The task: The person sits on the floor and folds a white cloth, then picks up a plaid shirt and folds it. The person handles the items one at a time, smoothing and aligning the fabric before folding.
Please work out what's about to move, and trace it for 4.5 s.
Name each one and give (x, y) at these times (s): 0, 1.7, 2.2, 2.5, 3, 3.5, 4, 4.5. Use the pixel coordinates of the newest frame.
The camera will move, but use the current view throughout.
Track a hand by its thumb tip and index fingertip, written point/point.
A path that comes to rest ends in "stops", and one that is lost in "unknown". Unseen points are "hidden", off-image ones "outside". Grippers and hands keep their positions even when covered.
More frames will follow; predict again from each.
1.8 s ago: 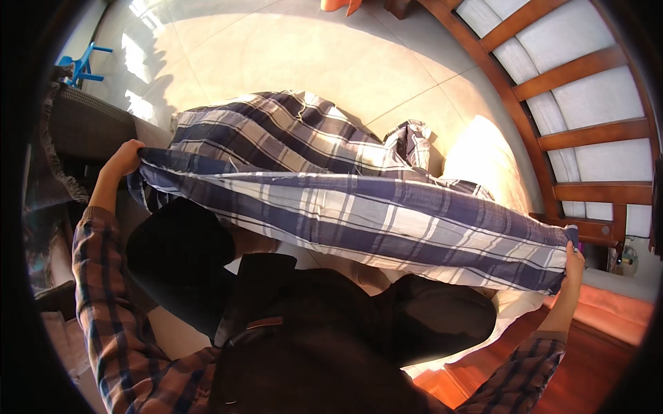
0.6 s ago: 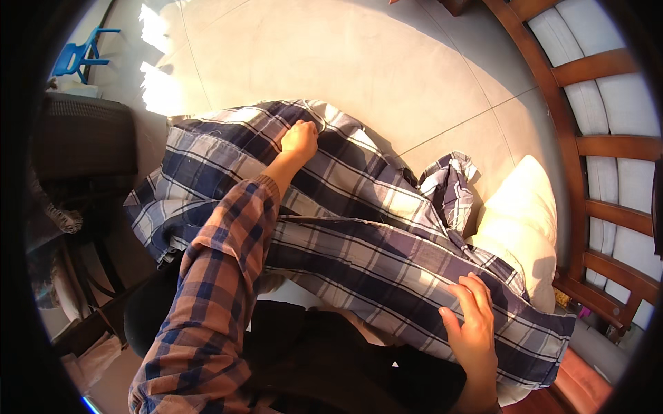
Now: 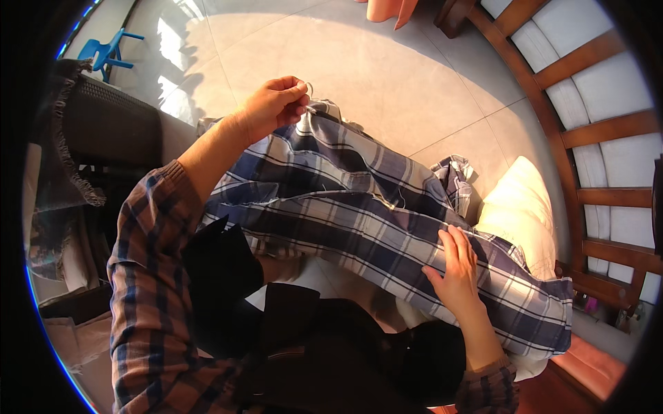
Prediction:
large navy and white plaid cloth: (357, 207) (371, 219) (363, 219) (378, 225) stops
left hand: (306, 84)/(305, 92) (253, 122)/(248, 123) (274, 150)/(276, 133) (342, 221)/(356, 202) (326, 285)/(343, 271) (334, 281)/(349, 266) (329, 285)/(347, 264) (319, 284)/(339, 264)
right hand: (430, 269)/(441, 236) (581, 146)/(592, 124) (439, 197)/(431, 203) (524, 154)/(513, 144) (468, 218)/(477, 218) (554, 155)/(570, 153) (486, 182)/(483, 187) (428, 203)/(435, 181)

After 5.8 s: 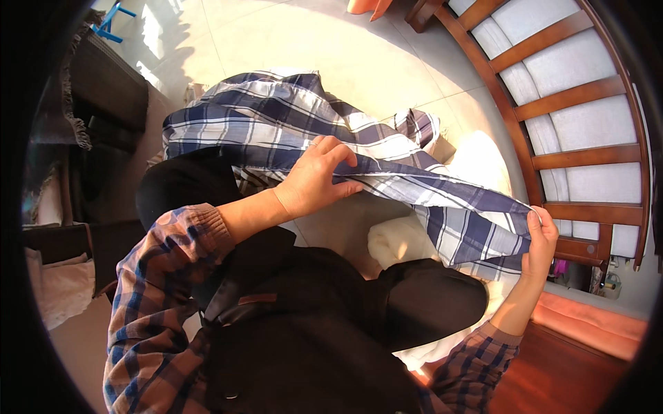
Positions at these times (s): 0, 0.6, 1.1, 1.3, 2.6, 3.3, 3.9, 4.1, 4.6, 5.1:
large navy and white plaid cloth: (357, 166) (361, 154) (345, 144) (340, 139) (389, 139) (392, 104) (353, 123) (352, 121) (374, 145) (383, 148)
left hand: (353, 189)/(349, 164) (347, 177)/(348, 170) (325, 179)/(328, 175) (333, 182)/(335, 175) (251, 81)/(258, 67) (213, 0)/outside (290, 22)/(304, 14) (266, 27)/(278, 20) (388, 120)/(396, 100) (394, 67)/(387, 77)
right hand: (530, 212)/(526, 208) (439, 205)/(442, 193) (390, 167)/(386, 161) (375, 164)/(374, 169) (531, 175)/(522, 173) (607, 273)/(604, 271) (376, 151)/(390, 123) (404, 110)/(403, 111) (412, 114)/(408, 111) (426, 126)/(422, 123)

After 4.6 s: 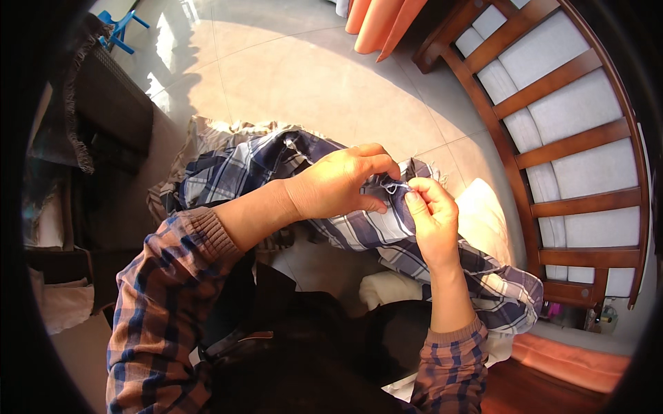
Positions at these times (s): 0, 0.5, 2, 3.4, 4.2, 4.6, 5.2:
large navy and white plaid cloth: (368, 223) (378, 221) (392, 233) (390, 240) (400, 236) (401, 235) (396, 245)
left hand: (383, 201)/(393, 180) (393, 145)/(386, 154) (404, 221)/(405, 213) (410, 218)/(409, 218) (393, 217)/(396, 214) (399, 230)/(396, 221) (388, 230)/(389, 223)
right hand: (409, 191)/(404, 188) (422, 201)/(418, 197) (413, 218)/(417, 213) (420, 211)/(423, 209) (414, 227)/(424, 224) (418, 232)/(421, 233) (407, 233)/(411, 227)

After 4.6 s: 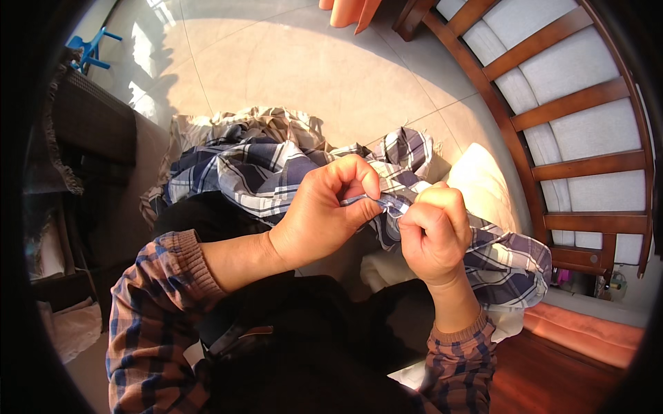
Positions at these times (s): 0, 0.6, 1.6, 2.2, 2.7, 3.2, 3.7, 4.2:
large navy and white plaid cloth: (385, 212) (382, 224) (381, 231) (381, 233) (387, 229) (385, 216) (394, 194) (367, 196)
left hand: (383, 206)/(377, 197) (371, 208)/(371, 200) (380, 207)/(378, 197) (374, 218)/(375, 209) (375, 206)/(364, 197) (365, 203)/(349, 190) (324, 168)/(310, 157) (259, 87)/(248, 87)
right hand: (406, 207)/(407, 208) (393, 209)/(396, 202) (414, 194)/(417, 189) (394, 216)/(396, 209) (488, 159)/(479, 164) (423, 173)/(418, 178) (513, 177)/(506, 179) (558, 208)/(555, 209)

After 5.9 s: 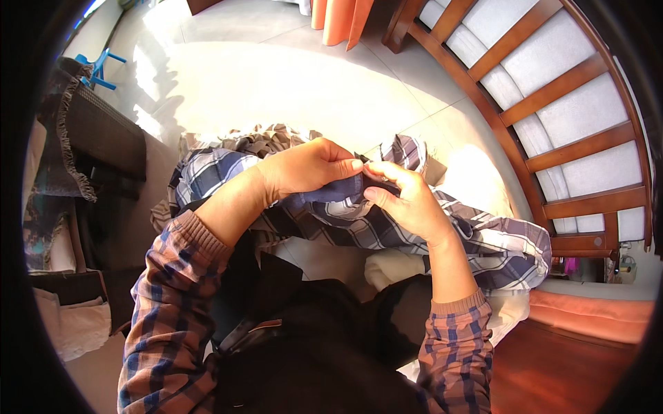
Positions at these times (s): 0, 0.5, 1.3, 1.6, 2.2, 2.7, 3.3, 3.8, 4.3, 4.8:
large navy and white plaid cloth: (352, 207) (373, 182) (374, 184) (384, 203) (401, 204) (396, 195) (397, 211) (389, 213) (378, 209) (388, 209)
left hand: (365, 166)/(363, 182) (354, 134)/(344, 149) (320, 121)/(319, 120) (349, 189)/(353, 161) (400, 181)/(404, 188) (391, 172)/(392, 182) (402, 193)/(399, 188) (401, 187)/(406, 184) (395, 176)/(396, 180) (397, 181)/(401, 179)
right hand: (366, 192)/(365, 167) (460, 150)/(449, 154) (521, 162)/(510, 163) (518, 161)/(507, 168) (479, 163)/(481, 151) (452, 166)/(455, 167) (431, 169)/(423, 170) (411, 190)/(416, 184) (401, 187)/(412, 171) (428, 170)/(431, 165)

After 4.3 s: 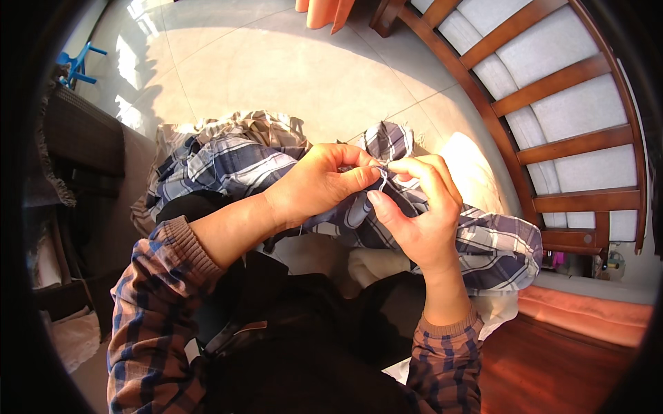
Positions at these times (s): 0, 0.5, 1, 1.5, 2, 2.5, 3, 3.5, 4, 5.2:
large navy and white plaid cloth: (357, 212) (369, 211) (363, 211) (347, 200) (350, 211) (367, 217) (359, 207) (342, 211) (349, 210) (336, 208)
left hand: (377, 175)/(378, 179) (379, 180)/(383, 178) (360, 187)/(364, 180) (351, 189)/(336, 184) (352, 192)/(339, 186) (359, 193)/(344, 192) (327, 173)/(313, 173) (330, 178)/(326, 163) (336, 197)/(339, 196) (337, 182)/(340, 197)
right hand: (383, 189)/(396, 171) (415, 167)/(418, 161) (379, 193)/(384, 184) (368, 192)/(372, 192) (364, 193)/(368, 187) (410, 171)/(418, 168) (457, 154)/(460, 133) (364, 183)/(360, 180) (478, 142)/(478, 147) (367, 170)/(373, 168)

